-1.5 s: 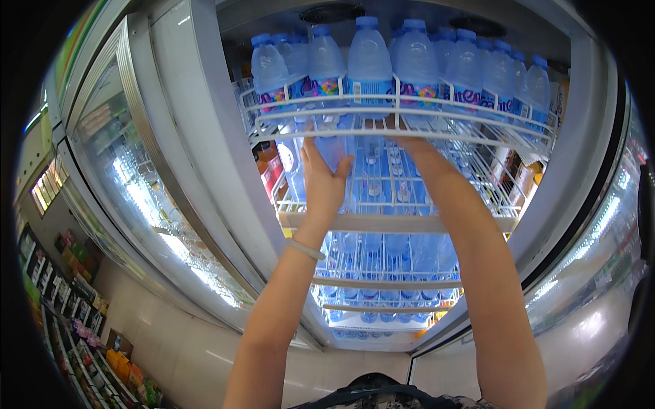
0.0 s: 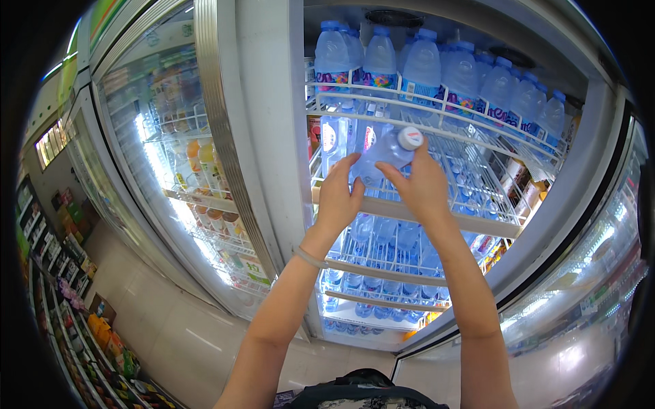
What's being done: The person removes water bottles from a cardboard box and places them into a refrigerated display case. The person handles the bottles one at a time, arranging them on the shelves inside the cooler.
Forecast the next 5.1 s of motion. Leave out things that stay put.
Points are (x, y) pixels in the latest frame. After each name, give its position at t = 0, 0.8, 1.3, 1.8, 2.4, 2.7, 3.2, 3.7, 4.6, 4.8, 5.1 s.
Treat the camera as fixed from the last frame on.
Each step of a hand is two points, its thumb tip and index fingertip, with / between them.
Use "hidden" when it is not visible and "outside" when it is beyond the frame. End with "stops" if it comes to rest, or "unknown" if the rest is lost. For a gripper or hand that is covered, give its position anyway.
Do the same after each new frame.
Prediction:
tall white-capped water bottle: (387, 155) (362, 152) (359, 152) (354, 149) hidden hidden hidden hidden hidden hidden hidden
left hand: (357, 181)/(354, 154) (364, 183)/(343, 149) (360, 185)/(344, 151) (350, 300)/(338, 281) outside outside outside outside stops
right hand: (378, 167)/(408, 139) (359, 167)/(386, 131) (414, 403)/(415, 401) outside outside outside outside outside/(286, 407) outside/(287, 408) outside outside

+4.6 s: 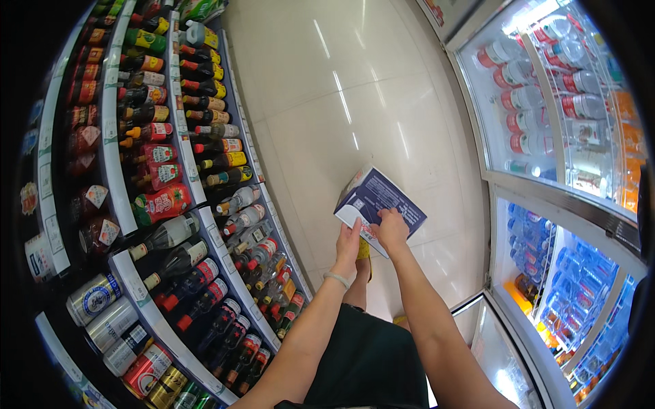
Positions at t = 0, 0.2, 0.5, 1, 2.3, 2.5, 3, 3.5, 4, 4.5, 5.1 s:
purple and white cardboard box: (380, 208) (380, 206) (381, 207) (391, 191) (418, 230) (423, 247) (421, 248) (424, 250) (419, 253) (415, 250) (426, 236)
left hand: (358, 219)/(357, 214) (360, 220)/(359, 215) (367, 213)/(361, 214) (362, 176)/(359, 169) (425, 218)/(442, 213) (427, 246)/(443, 240) (413, 281)/(413, 275) (425, 275)/(425, 268) (413, 280)/(405, 275) (395, 254)/(378, 235) (407, 227)/(392, 211)
right hand: (371, 226)/(380, 215) (368, 231)/(378, 224) (366, 230)/(373, 232) (351, 207)/(350, 208) (410, 283)/(419, 282) (412, 295)/(420, 294) (423, 279)/(423, 272) (442, 271)/(461, 246) (427, 287)/(452, 255) (422, 281)/(447, 251) (427, 268)/(453, 244)

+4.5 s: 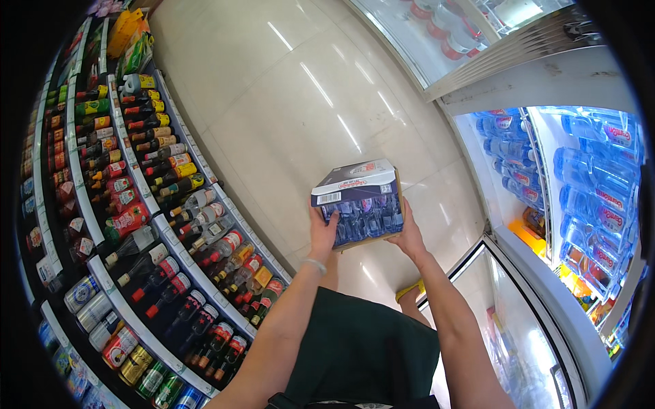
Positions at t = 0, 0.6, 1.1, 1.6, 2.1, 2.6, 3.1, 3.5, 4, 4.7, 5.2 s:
purple and white cardboard box: (357, 204) (365, 185) (364, 179) stops
small clear water bottle: hidden hidden (374, 170) (376, 170) (375, 186) (367, 254) (570, 374) hidden hidden hidden hidden
small clear water bottle: hidden hidden (390, 176) (392, 176) (396, 192) (396, 262) (574, 378) hidden hidden hidden hidden
left hand: (337, 214)/(315, 199) (342, 181)/(323, 170) (339, 119)/(327, 128) (381, 161)/(377, 153) (376, 198)/(376, 168) (370, 265)/(378, 240) (542, 403)/(592, 371) unknown
right hand: (384, 240)/(406, 198) (384, 223)/(410, 188) (394, 173)/(402, 153) (391, 177)/(394, 172) (389, 198)/(410, 182) (388, 271)/(408, 247) (548, 398)/(591, 364) unknown

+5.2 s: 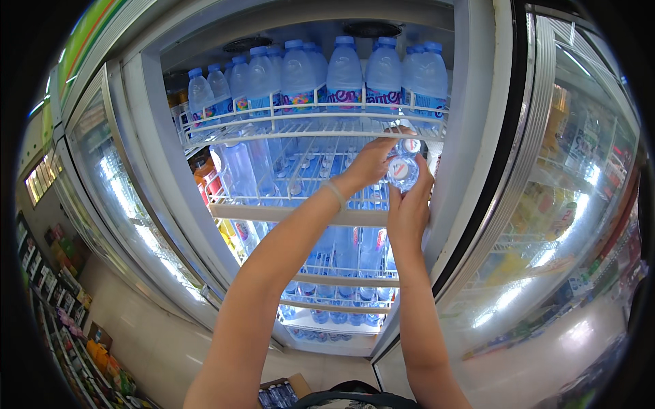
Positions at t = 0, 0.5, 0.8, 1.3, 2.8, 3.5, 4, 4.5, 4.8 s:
small clear water bottle: (405, 143) (407, 135) (411, 135) (392, 145) hidden hidden hidden hidden hidden
small clear water bottle: (402, 173) (415, 153) (422, 146) (404, 156) hidden hidden hidden hidden hidden
small clear water bottle: hidden hidden hidden hidden (272, 402) outside (329, 333) (390, 177) (420, 156)
small clear water bottle: hidden hidden hidden hidden (288, 398) (313, 407) (352, 334) (406, 293) (418, 287)
left hand: (399, 158)/(410, 134) (394, 153)/(400, 124) (406, 141)/(401, 121) (388, 159)/(387, 134) (278, 406)/(266, 402) outside (334, 349)/(326, 331) (399, 196)/(386, 163) (422, 184)/(405, 163)
right hand: (392, 189)/(418, 159) (404, 165)/(434, 150) (411, 156)/(442, 143) (391, 170)/(423, 142) (283, 403)/(294, 394) outside/(317, 400) (347, 347)/(361, 323) (388, 304)/(426, 280) (395, 297)/(437, 280)

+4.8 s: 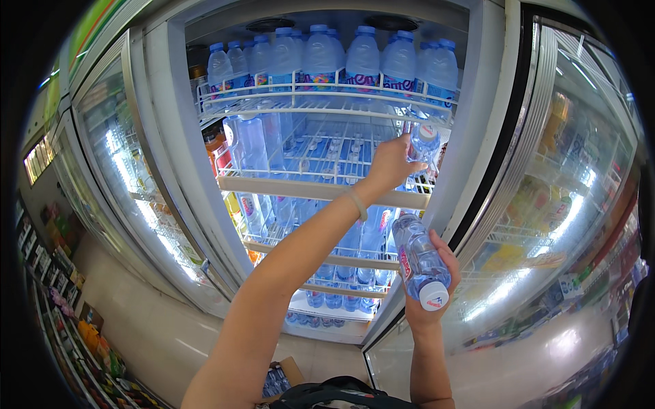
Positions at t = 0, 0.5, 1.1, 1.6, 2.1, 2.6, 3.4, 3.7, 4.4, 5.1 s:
small clear water bottle: (424, 143) (412, 137) (407, 132) (408, 136) (408, 132) hidden hidden hidden hidden hidden
small clear water bottle: (421, 260) (417, 223) (418, 150) (426, 145) (421, 142) hidden hidden hidden hidden hidden
small clear water bottle: hidden hidden hidden hidden hidden hidden (277, 389) (278, 387) (293, 398) (352, 239)
small clear water bottle: hidden hidden hidden hidden hidden hidden (286, 384) (288, 383) (301, 392) (384, 298)
left hand: (424, 170)/(410, 149) (416, 155)/(398, 145) (405, 133)/(406, 129) (397, 136)/(398, 131) (401, 132)/(400, 126) (313, 323)/(311, 314) (286, 389)/(279, 386) (288, 387)/(277, 386) (297, 401)/(296, 399) (356, 270)/(350, 243)
right hand: (398, 271)/(440, 251) (398, 234)/(433, 206) (405, 162)/(435, 140) (417, 158)/(445, 136) (406, 161)/(440, 136) (326, 322)/(320, 311) (284, 379)/(294, 375) (283, 378)/(290, 378) (297, 394)/(297, 392) (370, 312)/(378, 289)

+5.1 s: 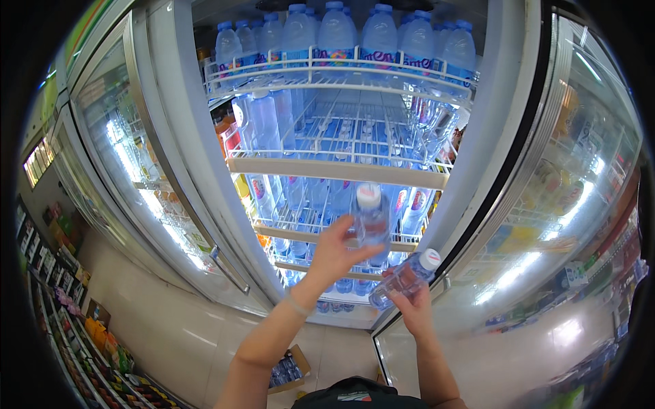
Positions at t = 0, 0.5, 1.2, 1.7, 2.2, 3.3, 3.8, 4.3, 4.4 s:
small clear water bottle: (372, 220) (444, 131) (446, 126) (438, 126) (431, 119) hidden hidden hidden hidden
small clear water bottle: (404, 280) (422, 295) (418, 285) (420, 286) (429, 244) (440, 121) (415, 137) hidden hidden
left hand: (376, 251)/(368, 224) (449, 158)/(430, 140) (450, 159)/(432, 113) (441, 155)/(417, 115) (441, 144)/(417, 109) (309, 315)/(300, 300) (311, 353)/(306, 345) (307, 380)/(305, 380) (294, 382)/(290, 382)
right hand: (390, 295)/(397, 271) (404, 312)/(411, 286) (398, 303)/(406, 274) (401, 305)/(406, 277) (402, 264)/(416, 233) (422, 129)/(453, 119) (403, 165)/(430, 141) (307, 364)/(305, 361) (297, 373)/(295, 371)

